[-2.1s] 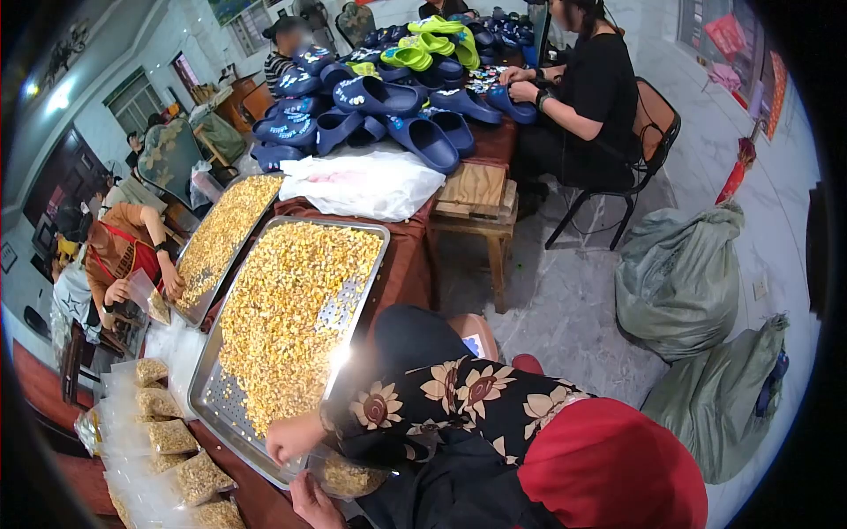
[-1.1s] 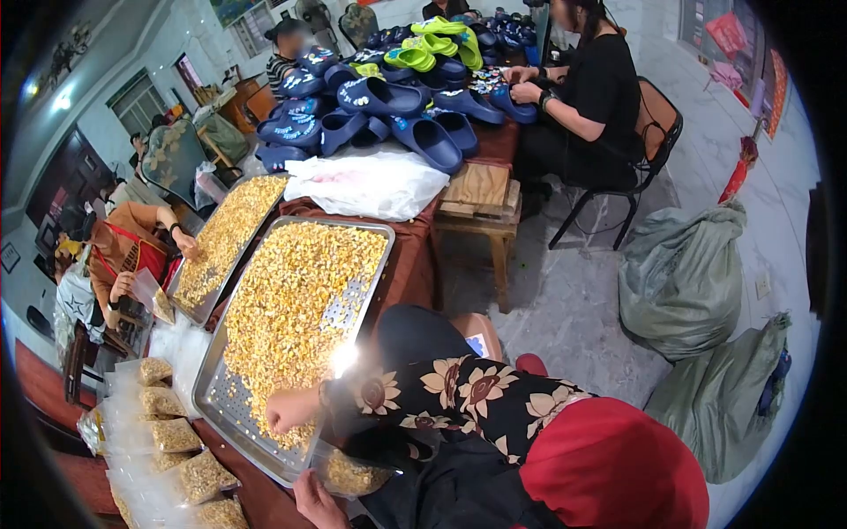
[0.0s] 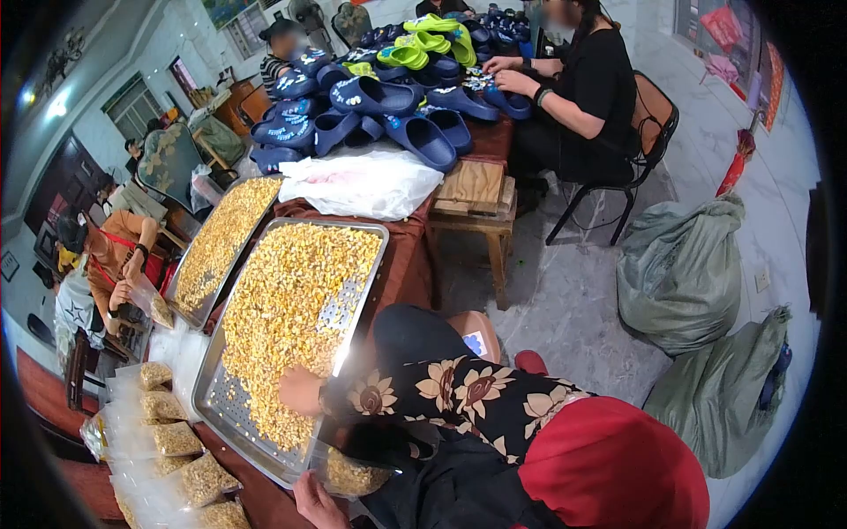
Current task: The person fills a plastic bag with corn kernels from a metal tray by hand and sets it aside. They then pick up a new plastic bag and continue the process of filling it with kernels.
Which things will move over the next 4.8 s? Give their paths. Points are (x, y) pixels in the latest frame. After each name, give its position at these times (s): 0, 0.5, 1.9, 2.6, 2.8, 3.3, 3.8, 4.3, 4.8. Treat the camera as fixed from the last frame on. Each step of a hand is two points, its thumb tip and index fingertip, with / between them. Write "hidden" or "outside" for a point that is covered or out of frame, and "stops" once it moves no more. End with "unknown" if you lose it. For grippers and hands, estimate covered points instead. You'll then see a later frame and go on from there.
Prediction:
clear plastic bag of corn kernels: (351, 471) (349, 473) (330, 477) (326, 488) (329, 484) (327, 480) stops
right hand: (300, 409)/(298, 398) (276, 413)/(270, 411) (266, 409)/(262, 410) (297, 481)/(290, 484) (288, 474)/(284, 476) (284, 393)/(284, 375) (282, 390)/(283, 392) (302, 469)/(298, 468) (288, 387)/(287, 375)

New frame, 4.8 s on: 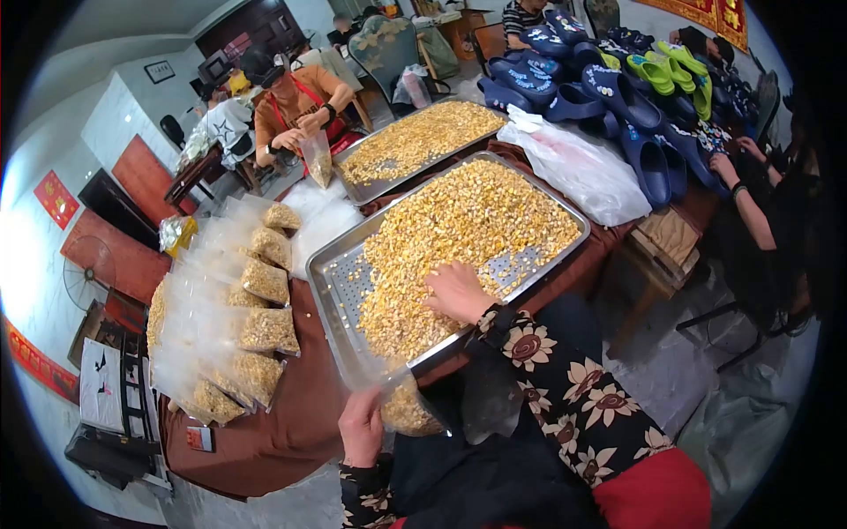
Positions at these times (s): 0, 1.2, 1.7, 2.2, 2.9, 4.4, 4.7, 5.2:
clear plastic bag of corn kernels: (404, 405) (416, 425) (433, 415) (419, 416) (425, 409) (407, 403) (398, 412) (401, 411)
left hand: (376, 405)/(377, 392) (381, 415)/(381, 404) (396, 404)/(397, 394) (374, 405)/(376, 395) (383, 398)/(381, 387) stops
right hand: (425, 306)/(429, 295) (419, 300)/(420, 300) (382, 382)/(381, 381) (373, 388)/(366, 386) (401, 331)/(412, 311) (379, 379)/(372, 377) (404, 324)/(398, 304) (413, 307)/(412, 304)

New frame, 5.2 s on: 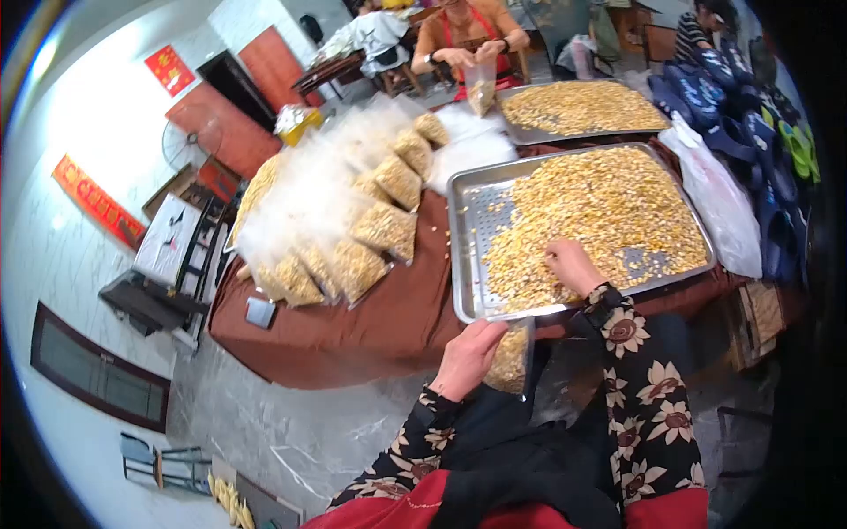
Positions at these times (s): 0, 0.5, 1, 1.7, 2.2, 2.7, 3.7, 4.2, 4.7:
right hand: (549, 259)/(549, 256) (506, 310)/(499, 304) (517, 281)/(511, 268) (535, 258)/(529, 254) (513, 305)/(504, 301) (552, 283)/(545, 266) (513, 305)/(498, 296) (569, 295)/(573, 264) (551, 265)/(547, 265)

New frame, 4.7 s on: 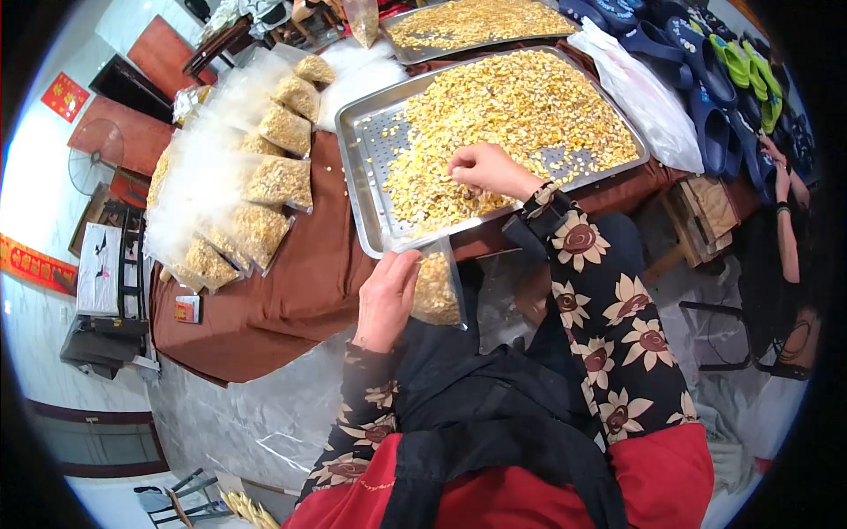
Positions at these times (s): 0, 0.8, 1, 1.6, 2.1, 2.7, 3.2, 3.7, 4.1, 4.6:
right hand: (456, 178)/(452, 178) (457, 196)/(452, 168) (459, 191)/(456, 177) (416, 217)/(411, 216) (452, 199)/(440, 177) (427, 203)/(423, 203) (435, 206)/(416, 192) (444, 184)/(440, 183) (415, 235)/(407, 232) (484, 196)/(493, 172)

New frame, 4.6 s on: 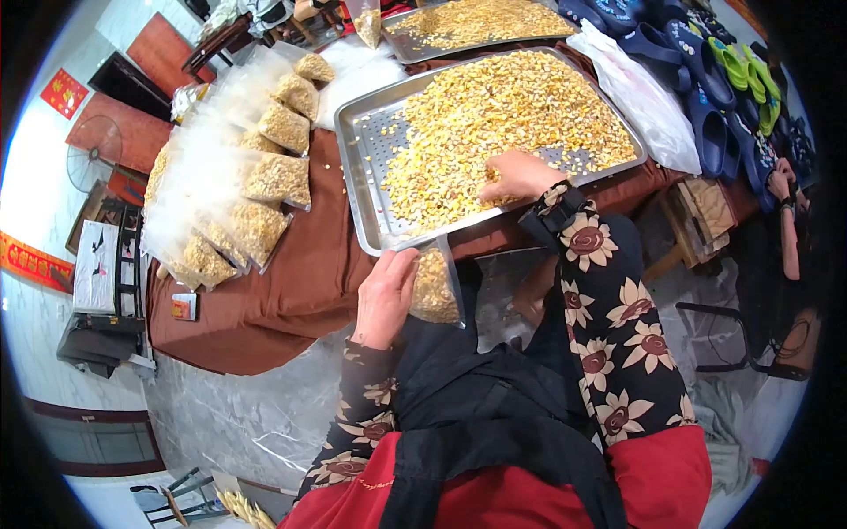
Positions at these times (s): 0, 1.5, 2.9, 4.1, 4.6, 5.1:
right hand: (483, 194)/(492, 171) (465, 202)/(457, 179) (456, 204)/(442, 175) (471, 193)/(471, 170) (463, 183)/(461, 176) (411, 223)/(409, 220)

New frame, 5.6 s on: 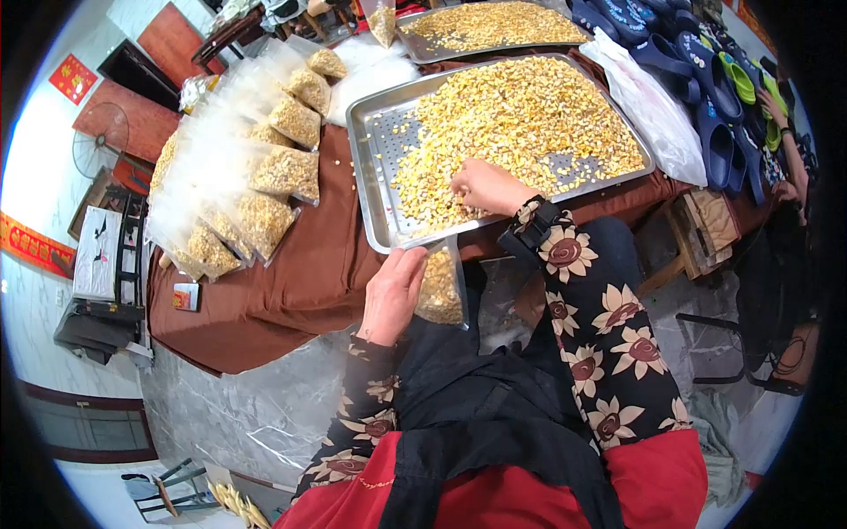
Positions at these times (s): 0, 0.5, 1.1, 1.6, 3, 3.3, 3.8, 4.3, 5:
right hand: (464, 202)/(457, 192) (427, 212)/(422, 206) (445, 209)/(431, 188) (456, 190)/(453, 188) (455, 187)/(449, 185) (426, 219)/(418, 215) (482, 210)/(475, 182) (452, 187)/(450, 184) (445, 201)/(437, 180)

